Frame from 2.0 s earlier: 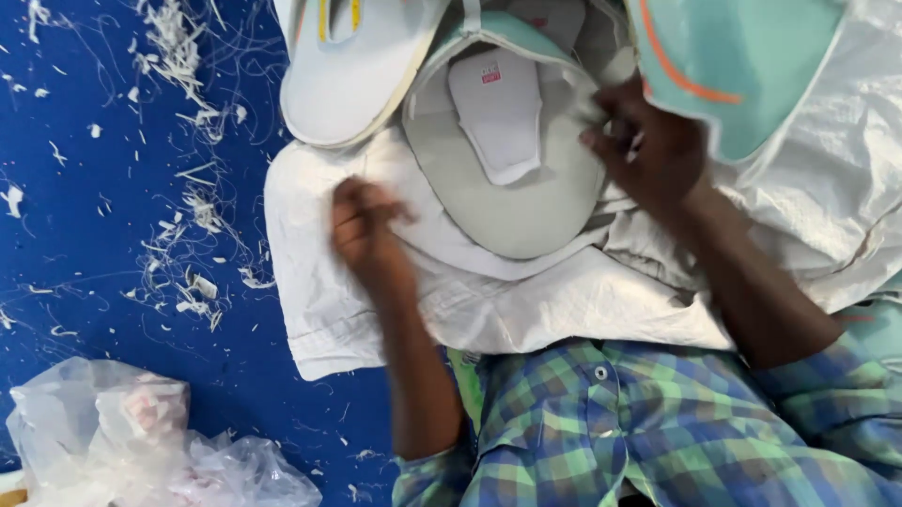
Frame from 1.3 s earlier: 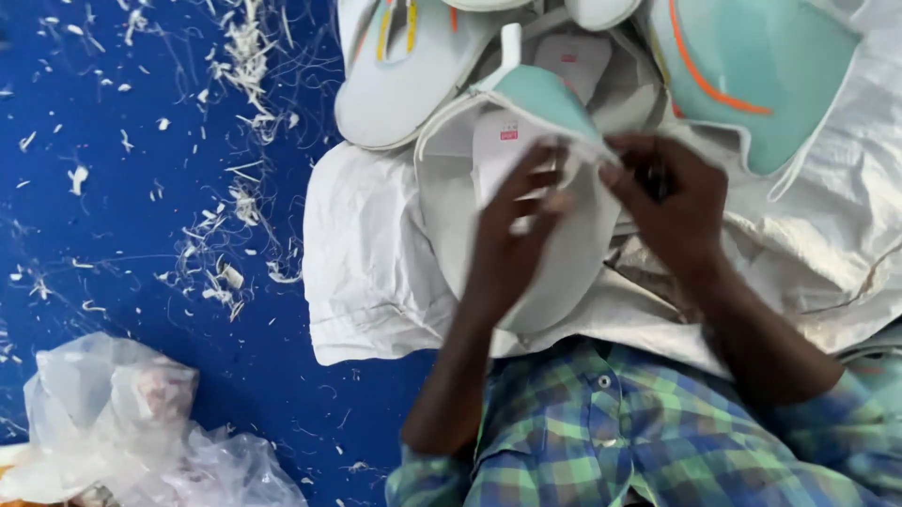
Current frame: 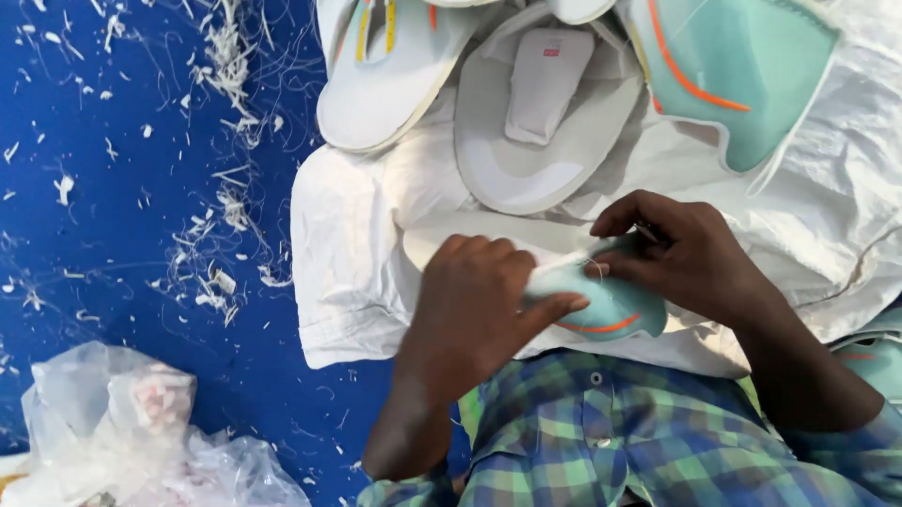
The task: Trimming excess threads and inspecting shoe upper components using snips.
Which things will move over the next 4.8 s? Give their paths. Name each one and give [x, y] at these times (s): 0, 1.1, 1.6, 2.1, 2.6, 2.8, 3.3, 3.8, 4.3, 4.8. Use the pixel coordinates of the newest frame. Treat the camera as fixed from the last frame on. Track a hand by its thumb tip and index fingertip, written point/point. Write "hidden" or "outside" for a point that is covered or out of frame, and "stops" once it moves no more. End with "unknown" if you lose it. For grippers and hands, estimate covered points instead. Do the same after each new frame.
thread snips: [641, 239] [605, 242] [724, 190] [669, 93] [646, 110] [674, 92] [659, 90] [642, 87] [553, 222] [552, 218]
white and teal shoe upper: [543, 275] [550, 261] [607, 243] [508, 155] [503, 167] [532, 127] [535, 95] [421, 112] [446, 107] [466, 116]
left hand: [577, 303]/[513, 285] [569, 218]/[552, 226] [355, 172]/[366, 189] [395, 183]/[401, 151] [436, 201]/[372, 147] [341, 191]/[331, 163] [475, 202]/[467, 164] [466, 229]/[435, 179] [473, 228]/[446, 185] [482, 232]/[463, 191]
right hand: [598, 267]/[601, 232] [589, 258]/[586, 233] [675, 258]/[667, 214] [683, 103]/[647, 96] [604, 153]/[615, 84] [618, 136]/[632, 61] [643, 103]/[664, 10] [648, 115]/[634, 62] [566, 207]/[531, 217] [552, 230]/[542, 222]

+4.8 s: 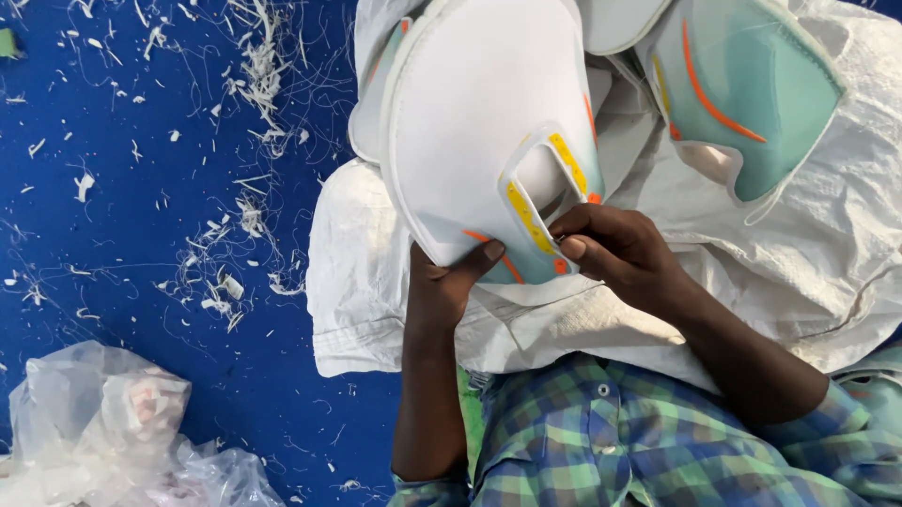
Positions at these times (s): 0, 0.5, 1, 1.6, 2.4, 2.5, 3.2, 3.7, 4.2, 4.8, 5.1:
thread snips: [567, 239] [572, 229] [666, 177] [646, 175] [581, 136] [582, 126] [637, 165] [629, 211] [649, 179] [671, 143] [599, 224]
white and teal shoe upper: [493, 141] [491, 148] [539, 139] [505, 133] [503, 157] [490, 156] [472, 180] [512, 110] [487, 177] [520, 166] [493, 160]
white and teal shoe upper: [744, 96] [744, 96] [744, 96] [744, 96] [744, 96] [744, 96] [744, 96] [744, 96] [754, 90] [737, 73] [737, 73]
left hand: [499, 249]/[484, 209] [501, 247]/[481, 206] [550, 284]/[543, 228] [408, 194]/[425, 169] [515, 269]/[471, 196] [509, 257]/[483, 202] [455, 237]/[442, 207] [491, 264]/[501, 239] [388, 258]/[384, 219] [349, 207]/[387, 168] [397, 230]/[429, 189]
right hand: [567, 250]/[555, 244] [574, 234]/[567, 231] [618, 186]/[623, 133] [613, 179]/[598, 170] [541, 153]/[528, 119] [539, 159]/[522, 122] [590, 156]/[610, 147] [628, 148]/[595, 132] [807, 62]/[815, 49] [608, 159]/[600, 141] [572, 178]/[575, 151]

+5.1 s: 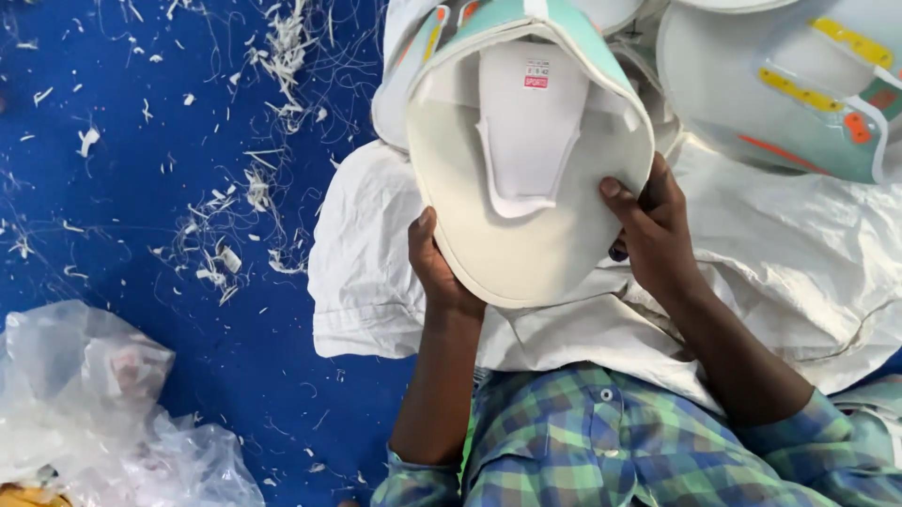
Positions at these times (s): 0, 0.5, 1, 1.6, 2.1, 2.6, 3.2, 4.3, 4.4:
thread snips: [629, 232] [631, 251] hidden hidden hidden [642, 142] [609, 188] [598, 195] [603, 205]
white and teal shoe upper: [530, 155] [526, 162] [597, 245] hidden hidden hidden hidden hidden hidden
white and teal shoe upper: [789, 85] [789, 85] [789, 85] [857, 122] [646, 146] [583, 197] [515, 216] [512, 238] [513, 244]
white and teal shoe upper: hidden hidden hidden hidden [762, 47] [719, 94] [700, 103] stops
left hand: [425, 213]/[460, 177] [447, 218]/[475, 159] [456, 222]/[478, 180] [526, 218]/[542, 172] [577, 237]/[573, 163] [562, 231]/[534, 190] [464, 258]/[434, 215] [528, 246]/[525, 207] [537, 240]/[538, 218]
right hand: [609, 182]/[614, 156] [609, 200]/[612, 168] [711, 242]/[702, 208] [832, 188]/[876, 149] [699, 306]/[674, 250] [644, 152]/[640, 114] [613, 192]/[596, 182] [566, 213]/[567, 197] [572, 215]/[576, 190]

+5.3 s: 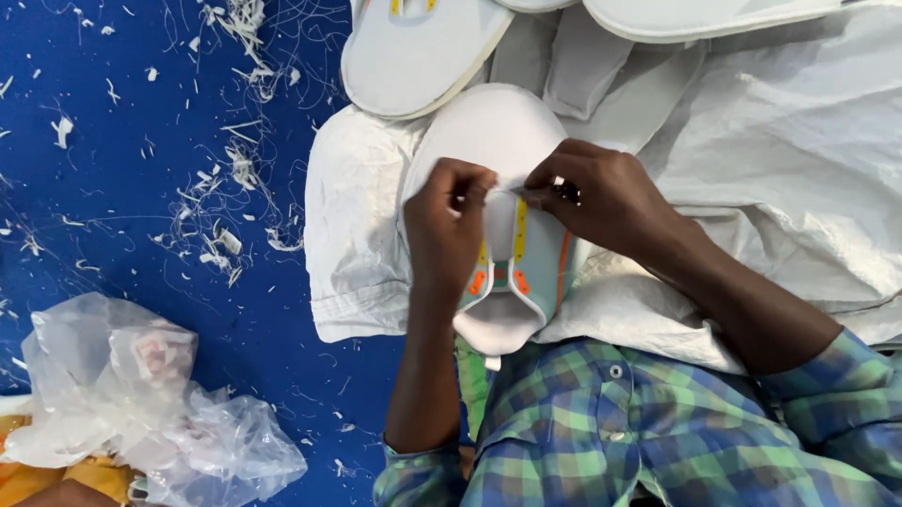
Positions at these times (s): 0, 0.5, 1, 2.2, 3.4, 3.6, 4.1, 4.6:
thread snips: [550, 190] [541, 185] [538, 187] [627, 205] [665, 189] [612, 189] [600, 185] [723, 129]
white and teal shoe upper: [496, 218] [515, 223] [512, 226] [538, 222] [574, 127] [601, 98] [608, 96] [514, 96]
left hand: [499, 182]/[488, 184] [494, 184]/[496, 166] [484, 179]/[482, 177] [483, 198]/[478, 189] [563, 173]/[531, 184] [567, 173]/[553, 177] [595, 195]/[583, 200] [435, 145]/[430, 137]
right hand: [533, 200]/[535, 186] [533, 195]/[532, 178] [529, 198]/[530, 181] [584, 224]/[585, 138] [623, 218]/[645, 134] [607, 208]/[614, 151] [608, 207]/[618, 179] [686, 141]/[696, 81]

